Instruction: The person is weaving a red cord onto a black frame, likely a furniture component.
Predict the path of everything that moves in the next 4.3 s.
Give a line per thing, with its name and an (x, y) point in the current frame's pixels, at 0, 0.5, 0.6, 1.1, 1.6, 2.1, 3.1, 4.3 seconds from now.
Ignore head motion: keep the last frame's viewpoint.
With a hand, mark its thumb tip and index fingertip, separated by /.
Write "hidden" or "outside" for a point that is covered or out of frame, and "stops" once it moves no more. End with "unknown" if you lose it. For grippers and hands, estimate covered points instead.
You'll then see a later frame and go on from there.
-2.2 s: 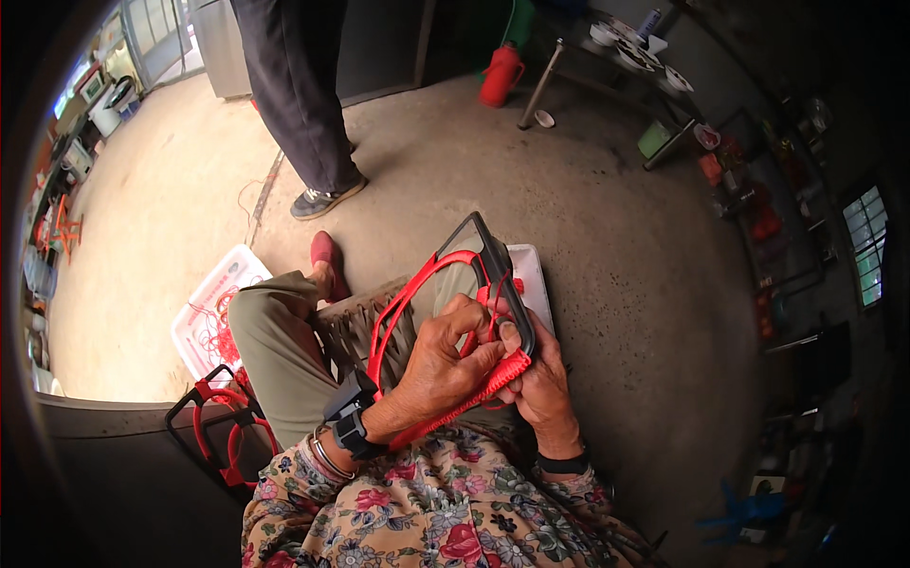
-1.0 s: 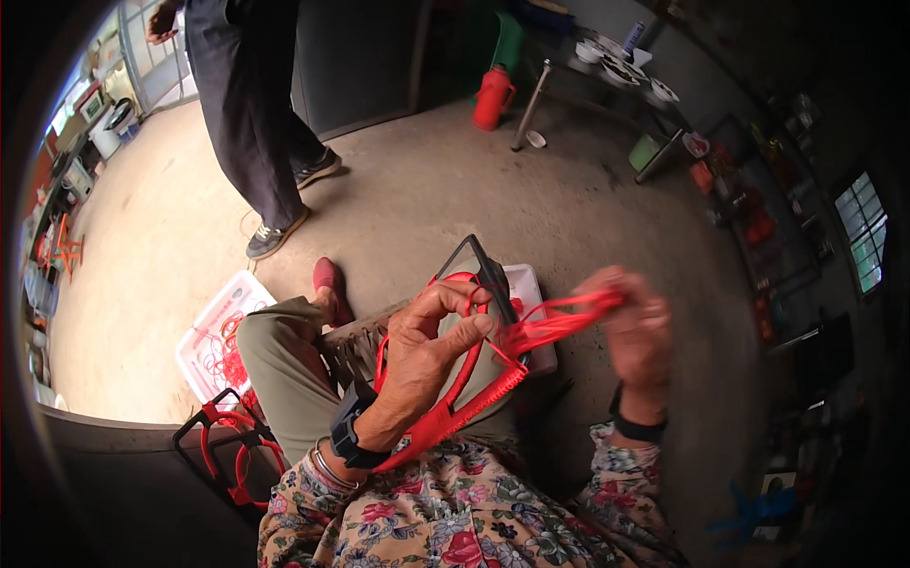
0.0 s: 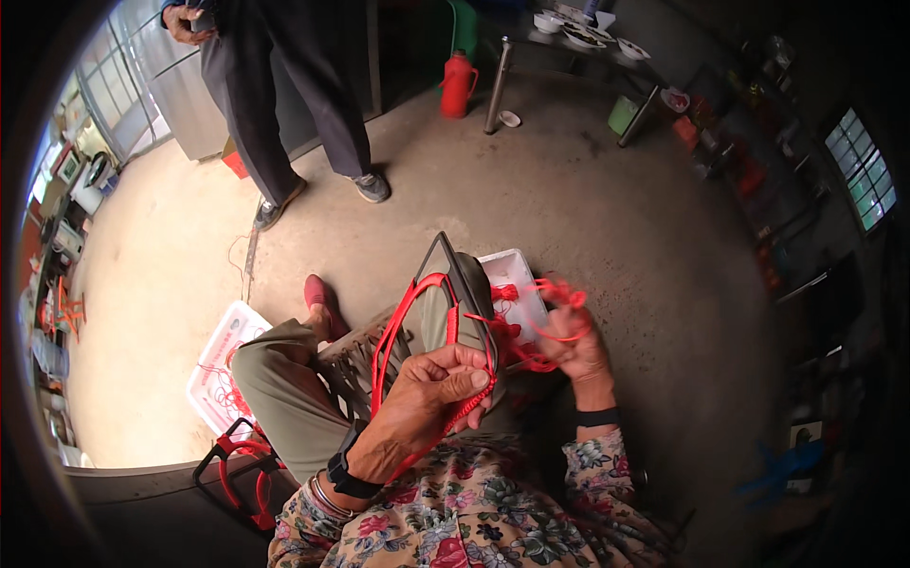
black frame with red woven trim: (444, 331) (447, 326) (449, 327) (442, 333) (428, 334) (437, 338) (441, 346) (445, 364)
bundle of red cord: (555, 324) (503, 339) (503, 350) (633, 427) (603, 353) (561, 388) (551, 420) (444, 292)
left hand: (485, 371)/(487, 367) (471, 369)/(481, 369) (472, 370)/(483, 371) (476, 372)/(485, 373) (463, 352)/(477, 378) (483, 365)/(494, 381) (492, 373)/(501, 381) (463, 288)/(453, 272)
right hand: (583, 313)/(555, 305) (492, 353)/(477, 332) (485, 362)/(471, 349) (673, 449)/(669, 448) (602, 326)/(595, 342) (540, 398)/(534, 398) (523, 434)/(543, 433) (450, 293)/(413, 211)

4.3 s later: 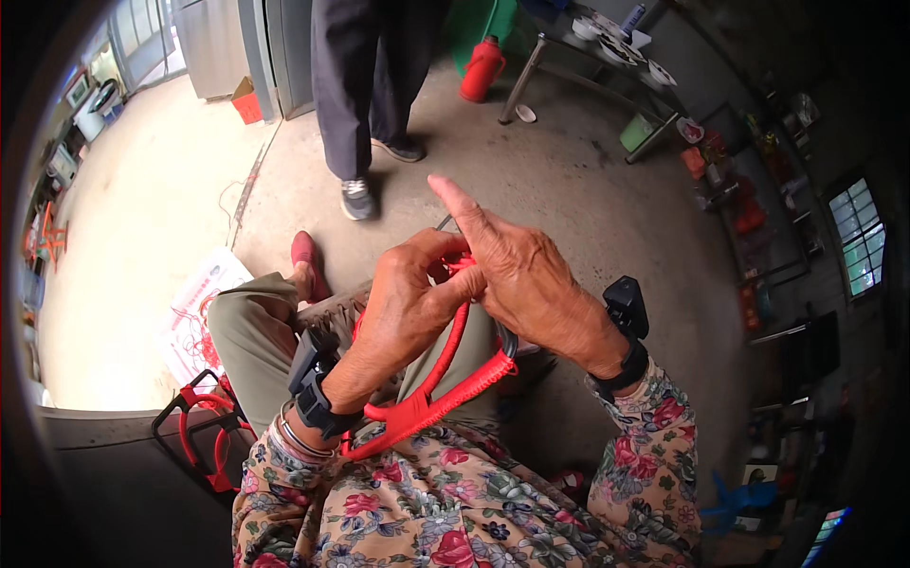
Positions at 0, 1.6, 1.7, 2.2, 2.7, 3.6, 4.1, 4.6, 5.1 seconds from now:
black frame with red woven trim: (448, 341) (451, 323) (450, 322) (448, 312) (459, 309) (450, 304) (446, 315) (440, 322) (442, 328)
bundle of red cord: (461, 266) (478, 285) (479, 284) (614, 328) (579, 331) (638, 477) (664, 377) (540, 484) (496, 530)
left hand: (481, 264)/(470, 247) (464, 339)/(458, 335) (465, 354)/(468, 346) (493, 349)/(492, 359) (489, 352)/(490, 354) (484, 346)/(487, 350) (487, 369)/(488, 359) (472, 362)/(477, 351) (484, 376)/(483, 344)
right hand: (465, 268)/(449, 175) (483, 342)/(479, 317) (486, 334)/(477, 310) (652, 339)/(646, 331) (597, 328)/(591, 320) (683, 473)/(670, 474) (724, 367)/(706, 374) (555, 497)/(535, 404) outside/(444, 482)

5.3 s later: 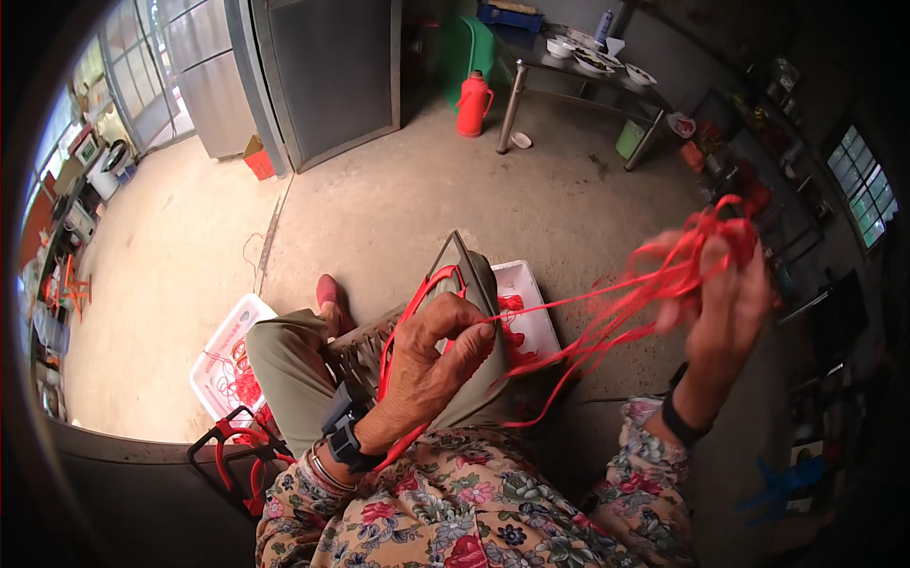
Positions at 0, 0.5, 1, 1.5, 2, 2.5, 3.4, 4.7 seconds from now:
black frame with red woven trim: (452, 329) (458, 323) (449, 318) (452, 314) (446, 322) (433, 316) (442, 318) (454, 311)
bundle of red cord: (675, 270) (516, 360) (472, 322) (488, 322) (477, 324) (464, 295) (473, 295) (656, 259)
left hand: (497, 333)/(488, 334) (462, 305)/(467, 320) (478, 337)/(468, 331) (482, 328)/(471, 328) (473, 318)/(471, 323) (457, 295)/(455, 299) (450, 286)/(447, 286) (471, 303)/(476, 312)
right hand: (733, 248)/(701, 232) (510, 356)/(510, 354) (474, 337)/(484, 316) (471, 337)/(499, 308) (475, 350)/(499, 306) (524, 294)/(519, 276) (639, 243)/(624, 271) (812, 225)/(804, 230)

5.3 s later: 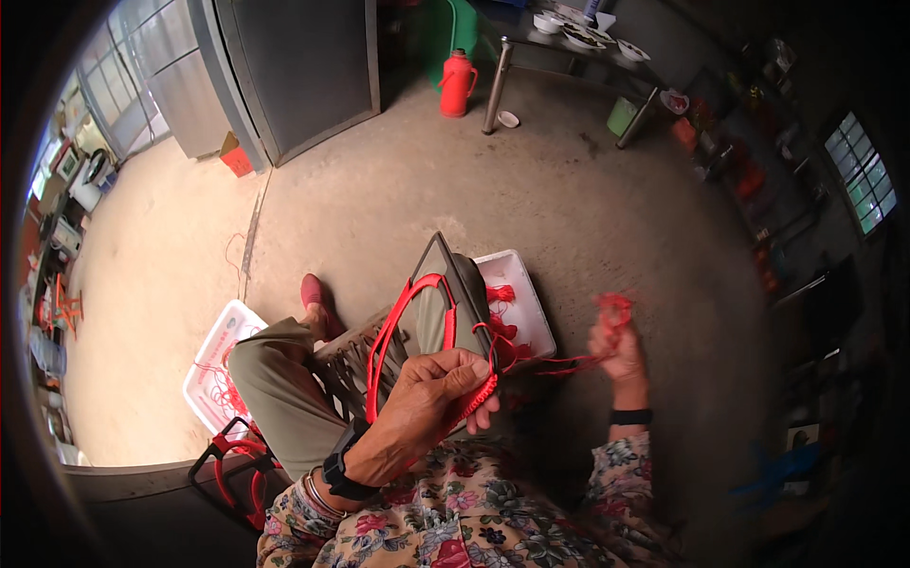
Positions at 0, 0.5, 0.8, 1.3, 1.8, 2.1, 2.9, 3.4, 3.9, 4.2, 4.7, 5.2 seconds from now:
bundle of red cord: (604, 324) (606, 417) (632, 425) (620, 405) (478, 294) (465, 294) (465, 302) (621, 308) (629, 364) (549, 349) (600, 473) (603, 498)
left hand: (483, 360)/(492, 381) (481, 355)/(489, 379) (478, 351)/(487, 377) (470, 365)/(474, 373) (465, 311)/(438, 269) (478, 308)/(471, 284) (463, 361)/(475, 347) (480, 360)/(477, 362) (481, 375)/(480, 389) (483, 377)/(481, 385) (478, 364)/(481, 370) (497, 397)/(492, 384)
right hand: (625, 313)/(608, 311) (589, 396)/(588, 409) (644, 430)/(637, 435) (625, 381)/(614, 394) (478, 288)/(479, 265) (461, 294)/(465, 256) (496, 364)/(492, 341) (664, 315)/(655, 304) (660, 348)/(653, 349) (553, 334)/(527, 307) (621, 438)/(600, 432) (635, 528)/(620, 498)

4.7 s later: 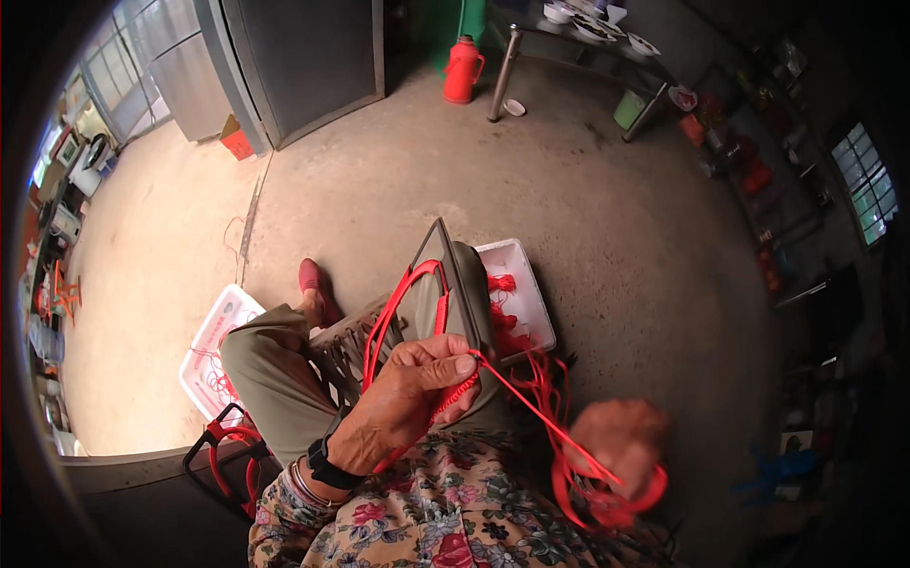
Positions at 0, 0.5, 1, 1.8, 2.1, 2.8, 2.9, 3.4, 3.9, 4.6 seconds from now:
black frame with red woven trim: (434, 318) (439, 344) (430, 349) (437, 330) (427, 330) (414, 353) (410, 356) (421, 338) (444, 327) (440, 330)
bundle of red cord: (597, 476) (601, 505) (617, 334) (456, 330) (464, 318) (453, 332) (459, 322) (670, 306) (515, 307) (631, 314)
left hand: (474, 360)/(478, 366) (493, 395)/(488, 380) (480, 331)/(474, 333) (474, 352)/(458, 337) (462, 342)/(452, 335) (452, 325)/(440, 325) (449, 323)/(437, 323) (481, 357)/(491, 367) (491, 375)/(492, 372) (491, 384)/(489, 380)
right hand: (620, 441)/(599, 433) (632, 539)/(617, 505) (647, 293)/(636, 297) (456, 346)/(486, 315) (450, 348)/(475, 305) (482, 335)/(482, 313) (502, 323)/(499, 311) (779, 283)/(774, 288) (533, 328)/(512, 298) (667, 307)/(652, 296)

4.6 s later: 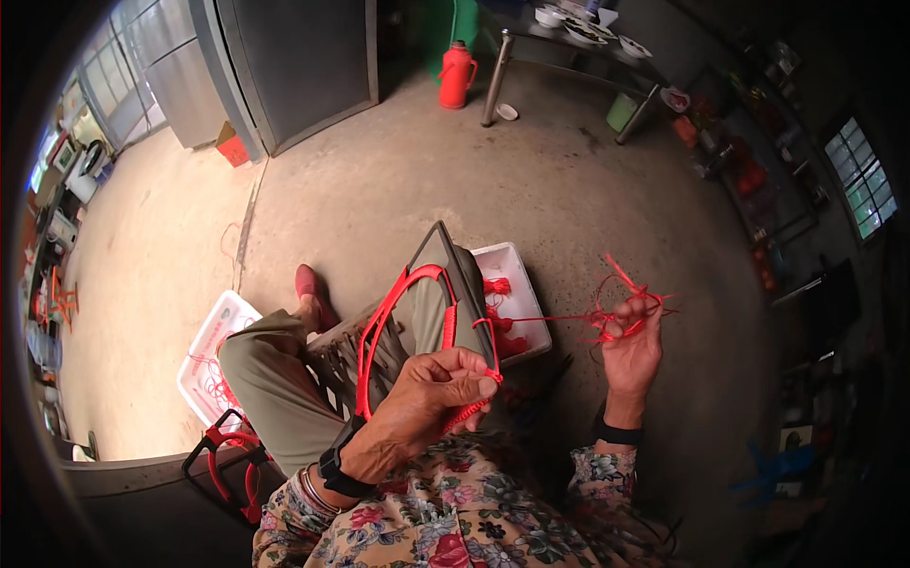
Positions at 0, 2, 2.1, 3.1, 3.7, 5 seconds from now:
bundle of red cord: (626, 312) (666, 363) (667, 362) (578, 327) (593, 288) (457, 292)
left hand: (490, 380)/(488, 377) (451, 361)/(469, 359) (484, 349)/(505, 363) (483, 347)/(487, 379) (481, 354)/(484, 382) (467, 337)/(458, 335)
right hand: (662, 304)/(647, 294) (762, 339)/(754, 350) (758, 338)/(750, 345) (593, 316)/(587, 322) (598, 260)/(594, 267) (501, 346)/(495, 327)

